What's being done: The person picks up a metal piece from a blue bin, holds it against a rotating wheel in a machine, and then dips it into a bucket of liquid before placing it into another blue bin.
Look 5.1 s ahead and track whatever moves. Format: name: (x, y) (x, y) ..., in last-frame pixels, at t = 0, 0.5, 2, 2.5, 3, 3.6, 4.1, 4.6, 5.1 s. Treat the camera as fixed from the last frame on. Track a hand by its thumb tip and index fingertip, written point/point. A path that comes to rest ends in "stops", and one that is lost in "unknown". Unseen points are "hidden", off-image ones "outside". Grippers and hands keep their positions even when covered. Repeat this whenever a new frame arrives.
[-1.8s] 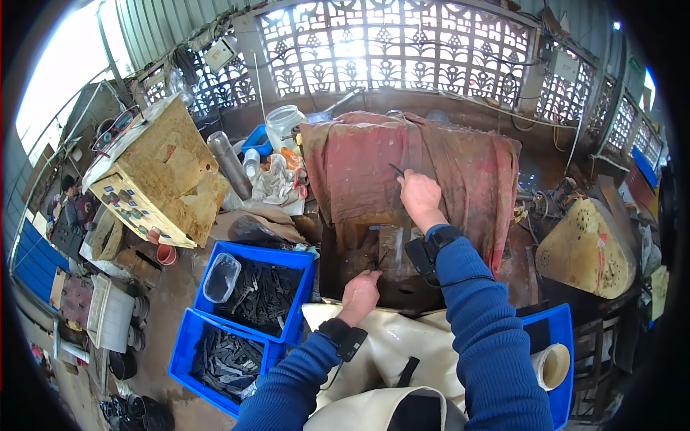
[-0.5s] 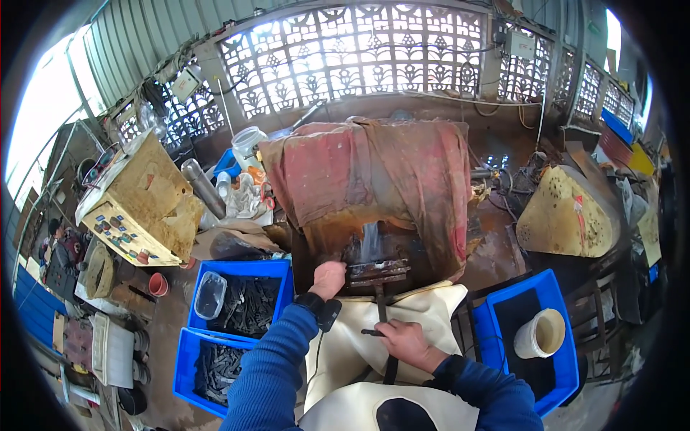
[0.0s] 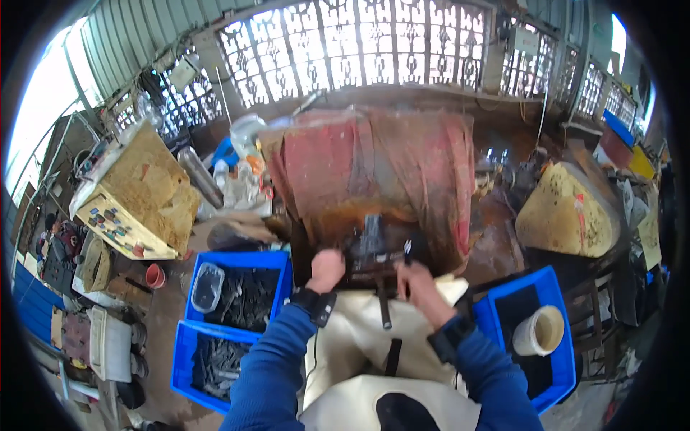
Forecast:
hinged metal clamp with lever handle: (377, 269) (377, 269) (380, 268) (379, 253) (355, 230) (366, 228) stops
dark flat metal blades: (408, 253) (401, 245) (370, 330) (364, 237) (357, 154) (397, 222) (445, 273) (524, 345) (536, 339)
dark flat metal blade: (368, 256) (386, 258) (383, 254) (385, 239) hidden hidden hidden hidden hidden
left hand: (341, 258)/(340, 260) (375, 268)/(375, 262) (343, 260)/(356, 255) (336, 260)/(339, 241) (342, 262)/(342, 253) (344, 257)/(343, 253) (447, 275)/(453, 276) (418, 262)/(421, 254) (357, 252)/(360, 248)
right hand: (395, 268)/(397, 275) (391, 250)/(390, 239) (385, 333)/(375, 320) (372, 290)/(373, 273) (353, 167)/(361, 166) (392, 234)/(393, 241) (445, 300)/(441, 291) (528, 360)/(527, 359) (529, 382)/(528, 380)

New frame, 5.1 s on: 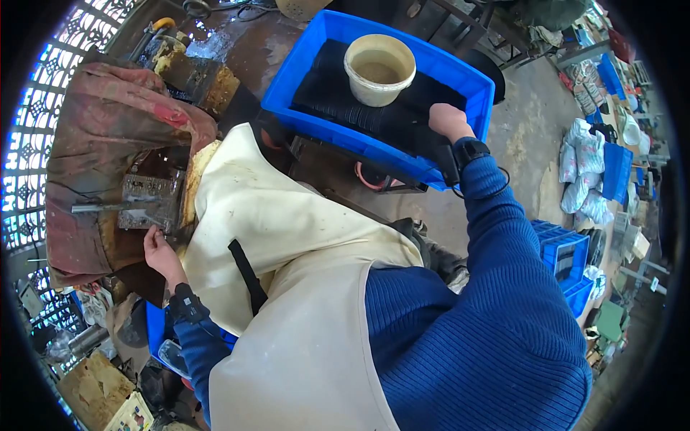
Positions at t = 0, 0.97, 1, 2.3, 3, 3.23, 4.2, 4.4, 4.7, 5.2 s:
dark flat metal blades: (377, 86) (394, 54) (388, 61) hidden hidden hidden hidden hidden hidden hidden
left hand: (157, 231)/(155, 225) (166, 231)/(164, 227) (167, 230)/(165, 226) (167, 233)/(167, 230) stops
right hand: (435, 122)/(434, 121) (413, 63)/(413, 64) (404, 63)/(406, 63) (464, 113)/(464, 118) (459, 115)/(464, 115) (458, 118)/(460, 117) (447, 126)/(457, 113) (448, 124)/(455, 112) (435, 134)/(432, 134) (438, 143)/(440, 145)

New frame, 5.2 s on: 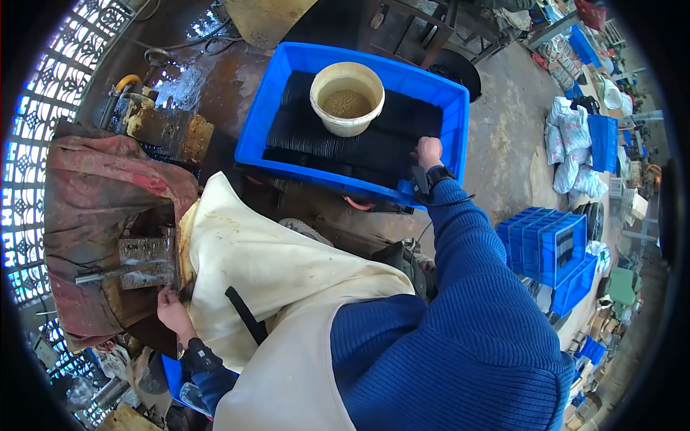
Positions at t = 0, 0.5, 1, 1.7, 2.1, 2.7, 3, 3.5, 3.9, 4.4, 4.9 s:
hinged metal clamp with lever handle: (147, 263) (147, 263) (147, 263) (148, 268) (146, 267) (146, 271) (146, 268) (151, 263) (148, 258) (145, 266) (143, 279)
left hand: (169, 295)/(169, 290) (170, 290)/(170, 286) (166, 283)/(172, 286) (176, 279)/(182, 283) (176, 277)/(181, 280) (171, 287)/(169, 282) (168, 357)/(161, 354) (230, 394)/(227, 392) (229, 399)/(226, 399) (223, 367)/(222, 368) (218, 373)/(218, 371)
right hand: (416, 158)/(418, 160) (411, 136)/(414, 134) (175, 188)/(171, 176) (83, 280)/(82, 267) (83, 274)/(83, 263) (83, 275)/(83, 264) (83, 274)/(83, 263) (86, 264)/(87, 257) (76, 260)/(76, 247) (85, 268)/(85, 258) (83, 269)/(83, 258)

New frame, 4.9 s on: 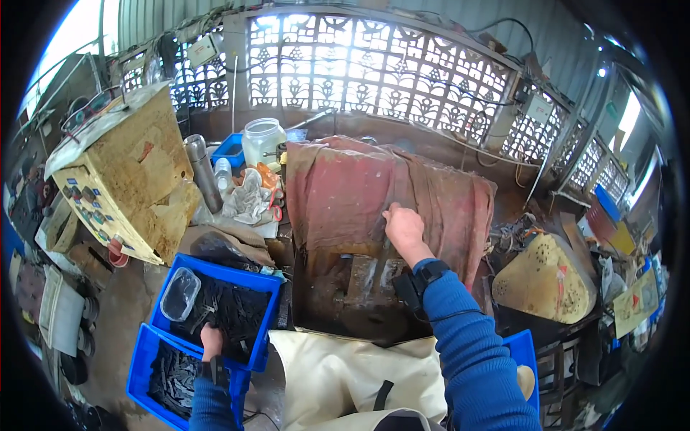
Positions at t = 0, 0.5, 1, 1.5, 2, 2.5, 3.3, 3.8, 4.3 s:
hinged metal clamp with lever handle: (373, 280) (378, 283) (378, 284) (376, 282) (382, 296) (388, 317) (382, 317) stops
dark flat metal blade: hidden hidden hidden hidden hidden (389, 305) (391, 281) (439, 296) (435, 300)
dark flat metal blade: hidden hidden (352, 300) (352, 300) (342, 282) (354, 288) (386, 290) (372, 282) (381, 302)
left hand: (229, 322)/(230, 322) (297, 323)/(307, 304) (342, 315)/(349, 310) (341, 316)/(348, 309) (336, 305)/(343, 290) (347, 302)/(350, 299) (378, 310)/(374, 311) (346, 290)/(363, 277) (355, 303)/(369, 300)
right hand: (398, 216)/(407, 217) (393, 215)/(400, 217) (392, 215)/(399, 217) (392, 214)/(399, 217) (398, 272)/(406, 270) (385, 376)/(391, 368) (399, 298)/(397, 300) (440, 306)/(443, 309) (439, 310)/(442, 312)

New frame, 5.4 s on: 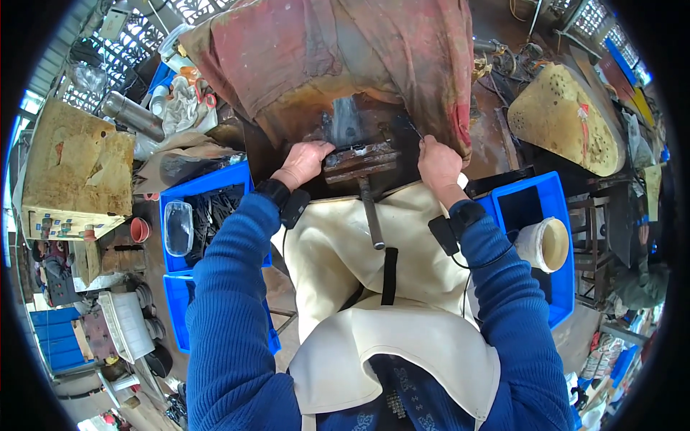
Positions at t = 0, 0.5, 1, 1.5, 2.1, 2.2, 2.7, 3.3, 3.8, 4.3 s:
hinged metal clamp with lever handle: (361, 166) (361, 166) (361, 166) (361, 166) (361, 164) (358, 164) (351, 127) (355, 122) (350, 126) (350, 126)
dark flat metal blade: (415, 128) (406, 133) hidden hidden (466, 175) (462, 174) (476, 196) (476, 208) (483, 209) hidden
left hand: (321, 157)/(331, 151) (321, 161)/(335, 152) (331, 151)/(335, 151) (318, 167)/(327, 161) (383, 245)/(393, 228) (385, 247)/(389, 231) (341, 72)/(332, 60) (332, 73)/(312, 49) (457, 180)/(488, 152) (543, 188)/(537, 159)
right hand: (423, 145)/(428, 149) (410, 144)/(416, 147) (364, 148)/(365, 145) (375, 159)/(368, 140) (466, 188)/(472, 179) (465, 191)/(473, 180) (485, 217)/(487, 207) (486, 226)/(487, 217) (494, 227)/(495, 219) (520, 225)/(540, 196)

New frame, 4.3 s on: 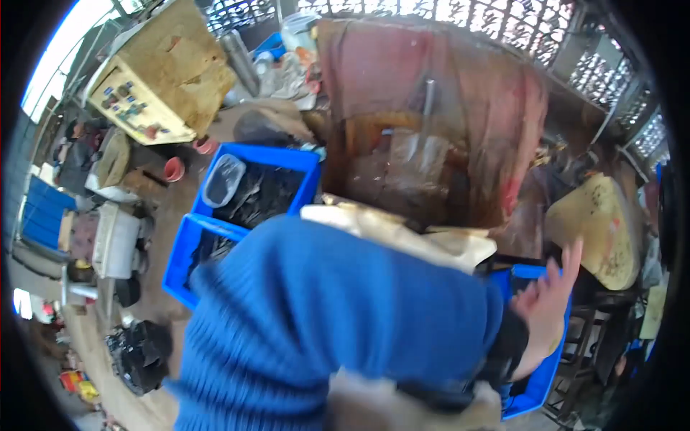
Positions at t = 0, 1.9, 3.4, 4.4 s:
left hand: (557, 256)/(559, 229) (360, 174)/(360, 170) (350, 172)/(352, 172) (374, 182)/(372, 180)
right hand: (528, 289)/(552, 270) (523, 388)/(520, 391) (505, 387)/(504, 386) (544, 322)/(542, 325)

